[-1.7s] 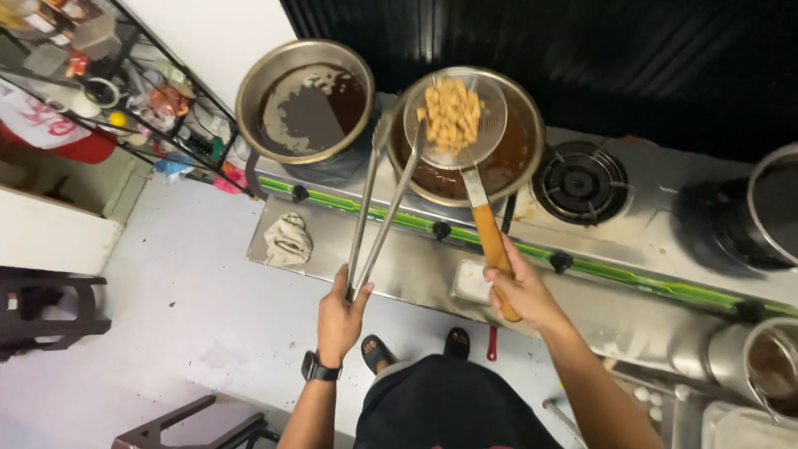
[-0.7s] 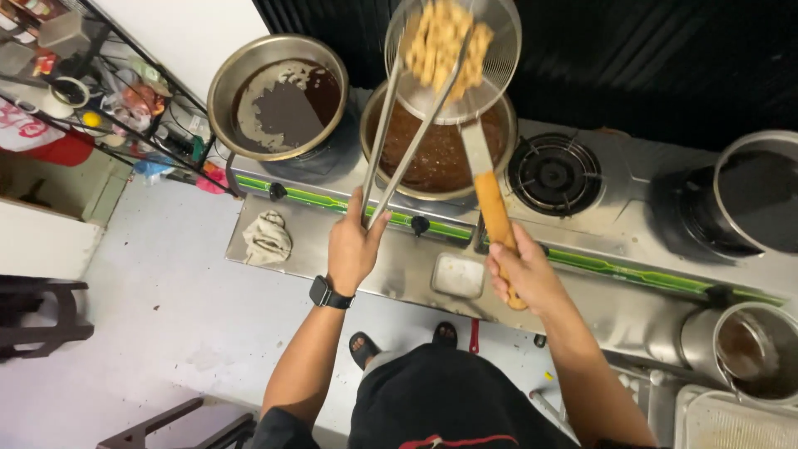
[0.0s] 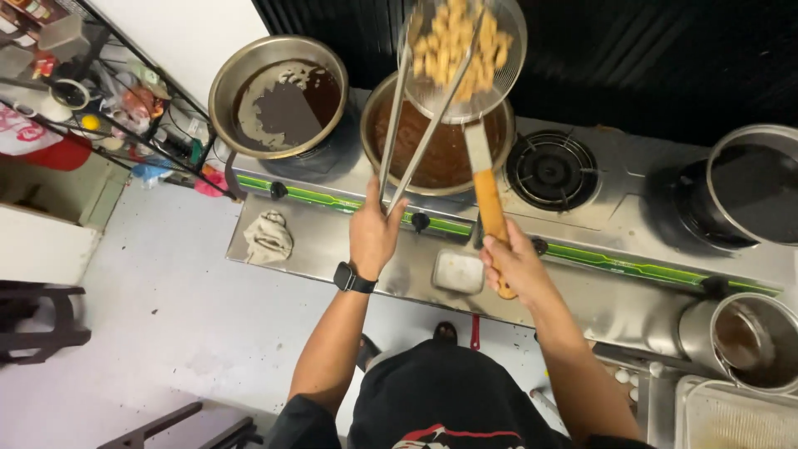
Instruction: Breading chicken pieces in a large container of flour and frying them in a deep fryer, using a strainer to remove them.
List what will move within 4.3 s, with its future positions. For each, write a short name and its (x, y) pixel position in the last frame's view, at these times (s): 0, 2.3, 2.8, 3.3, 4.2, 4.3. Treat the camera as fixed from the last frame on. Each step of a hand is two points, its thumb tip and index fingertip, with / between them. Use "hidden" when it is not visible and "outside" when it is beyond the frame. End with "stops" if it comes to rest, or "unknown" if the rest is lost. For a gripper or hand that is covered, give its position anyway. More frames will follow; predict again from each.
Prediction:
wire strainer with wooden handle: (473, 115) hidden outside outside outside outside
long metal tongs: (415, 112) outside outside outside outside outside
batch of fried chicken pieces: (461, 50) hidden outside outside stops
left hand: (406, 202)/(378, 181) outside outside outside outside outside

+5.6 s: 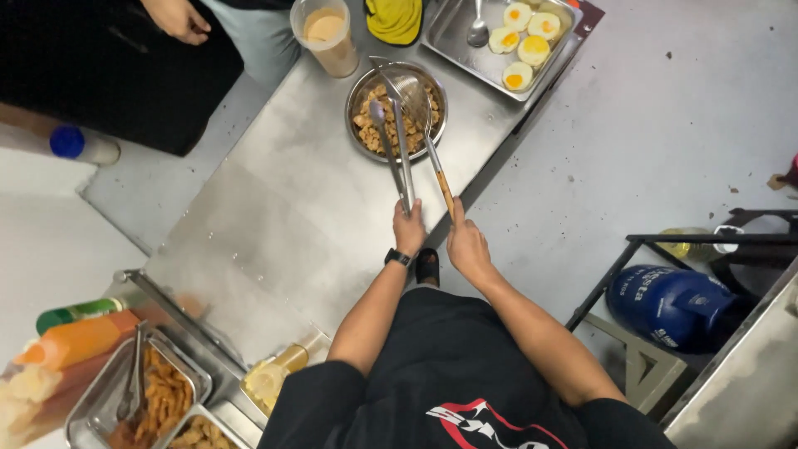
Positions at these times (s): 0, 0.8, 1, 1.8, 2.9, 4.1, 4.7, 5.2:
wire strainer with wooden handle: (425, 132) (438, 131) (431, 137) (423, 136) (429, 131) (644, 176) (717, 306) outside
long metal tongs: (398, 155) (403, 148) (400, 148) (399, 149) (402, 149) (592, 172) (752, 270) outside
left hand: (414, 203)/(403, 201) (430, 188)/(425, 187) (427, 189)/(425, 188) (421, 194)/(427, 192) (418, 188)/(425, 189) (550, 234)/(533, 213) (644, 285)/(649, 266) (683, 438)/(702, 433)
right hand: (454, 231)/(454, 202) (467, 228)/(467, 194) (458, 240)/(459, 202) (431, 242)/(440, 203) (438, 234)/(447, 199) (648, 296)/(643, 273) (606, 359)/(624, 359) outside

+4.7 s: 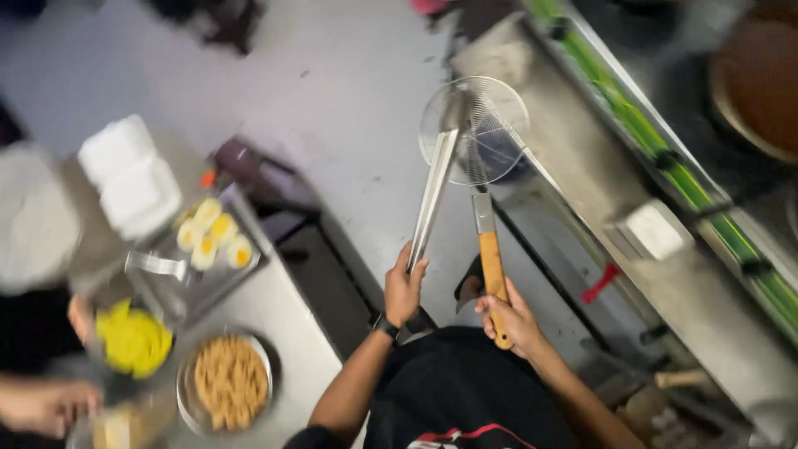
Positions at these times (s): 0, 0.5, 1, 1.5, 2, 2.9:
wire strainer with wooden handle: (479, 180) (722, 245) outside outside outside outside
long metal tongs: (436, 181) (661, 246) outside outside outside outside
left hand: (426, 265)/(416, 248) (563, 287)/(566, 261) (695, 408)/(710, 392) outside outside outside
right hand: (492, 302)/(501, 277) (605, 353)/(635, 340) outside outside outside outside

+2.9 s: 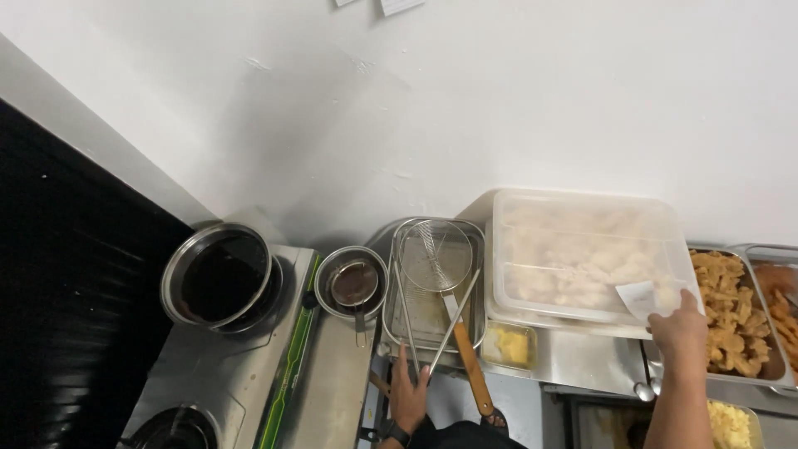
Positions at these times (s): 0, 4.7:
white paper slip: (643, 299) (462, 4)
left hand: (426, 366)/(401, 344) (418, 433)/(417, 438)
right hand: (657, 316)/(684, 291) outside/(513, 8)

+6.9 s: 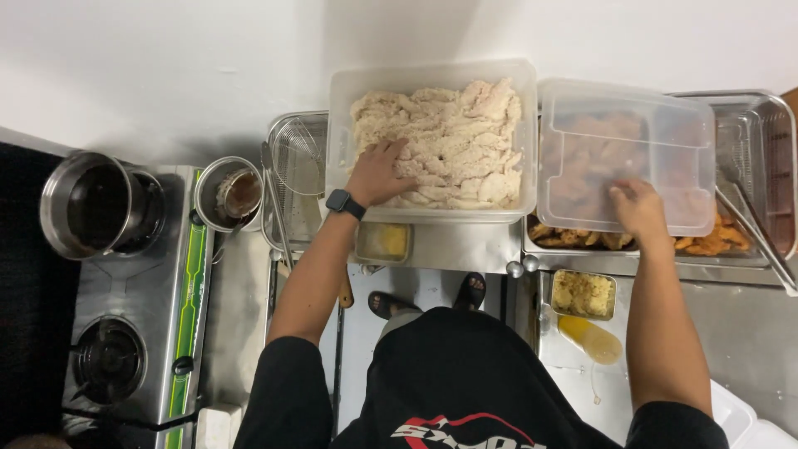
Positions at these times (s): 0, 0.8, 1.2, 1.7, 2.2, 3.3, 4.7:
large handful of floured raw chicken: (489, 147) (489, 147) (489, 147) (452, 150) (471, 117) (483, 114) (485, 132)
small handful of floured raw chicken: (434, 147) (434, 147) (434, 147) (434, 147) (434, 147) (434, 147) (403, 132)
left hand: (418, 181)/(407, 142) (400, 173)/(400, 131) (398, 175)/(392, 138) (385, 147)/(381, 132) (399, 126)/(386, 108) (435, 176)/(431, 145) (400, 142)/(396, 130)
right hand: (618, 189)/(620, 181) (454, 188)/(454, 156) (450, 189)/(456, 153) (444, 180)/(450, 146) (479, 126)/(476, 101) (483, 126)/(485, 115) (488, 144)/(489, 118)

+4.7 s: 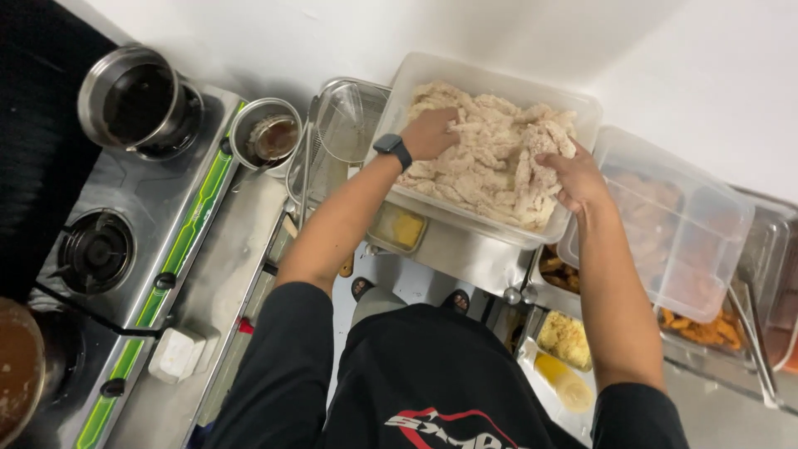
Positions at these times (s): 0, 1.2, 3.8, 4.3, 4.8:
large handful of floured raw chicken: (546, 156) (545, 151) outside outside outside
small handful of floured raw chicken: (466, 130) (488, 148) outside outside outside
left hand: (460, 138)/(459, 127) (495, 145)/(489, 128) outside outside outside
right hand: (546, 168)/(555, 144) (543, 170)/(555, 148) outside outside outside

